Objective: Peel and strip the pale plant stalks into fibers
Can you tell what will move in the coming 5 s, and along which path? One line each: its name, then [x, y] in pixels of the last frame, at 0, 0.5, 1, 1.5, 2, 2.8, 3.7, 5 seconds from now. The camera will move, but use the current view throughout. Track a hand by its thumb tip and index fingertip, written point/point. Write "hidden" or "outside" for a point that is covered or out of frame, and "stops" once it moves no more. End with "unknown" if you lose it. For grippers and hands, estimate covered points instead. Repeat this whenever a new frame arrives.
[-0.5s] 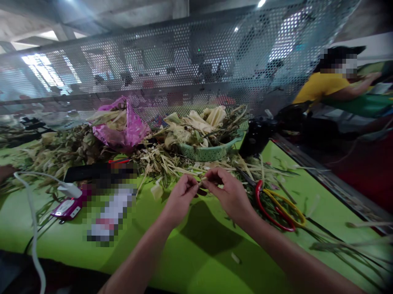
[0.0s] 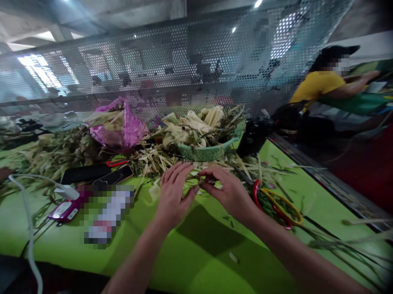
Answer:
small pale plant stalk piece: [201, 182] [198, 185] [202, 190] [203, 190] [203, 190] [196, 181] [196, 185] [200, 191]
left hand: [196, 186]/[195, 172] [195, 186]/[198, 187] [198, 192]/[203, 190] [202, 192]/[201, 198] [203, 194]/[205, 191] [195, 182]/[193, 186] [200, 188]/[200, 190] [204, 196]/[201, 197]
right hand: [203, 183]/[200, 176] [202, 184]/[199, 182] [205, 180]/[206, 184] [205, 177]/[204, 177] [206, 176]/[210, 181] [207, 176]/[210, 185] [201, 185]/[202, 184] [201, 184]/[203, 188]

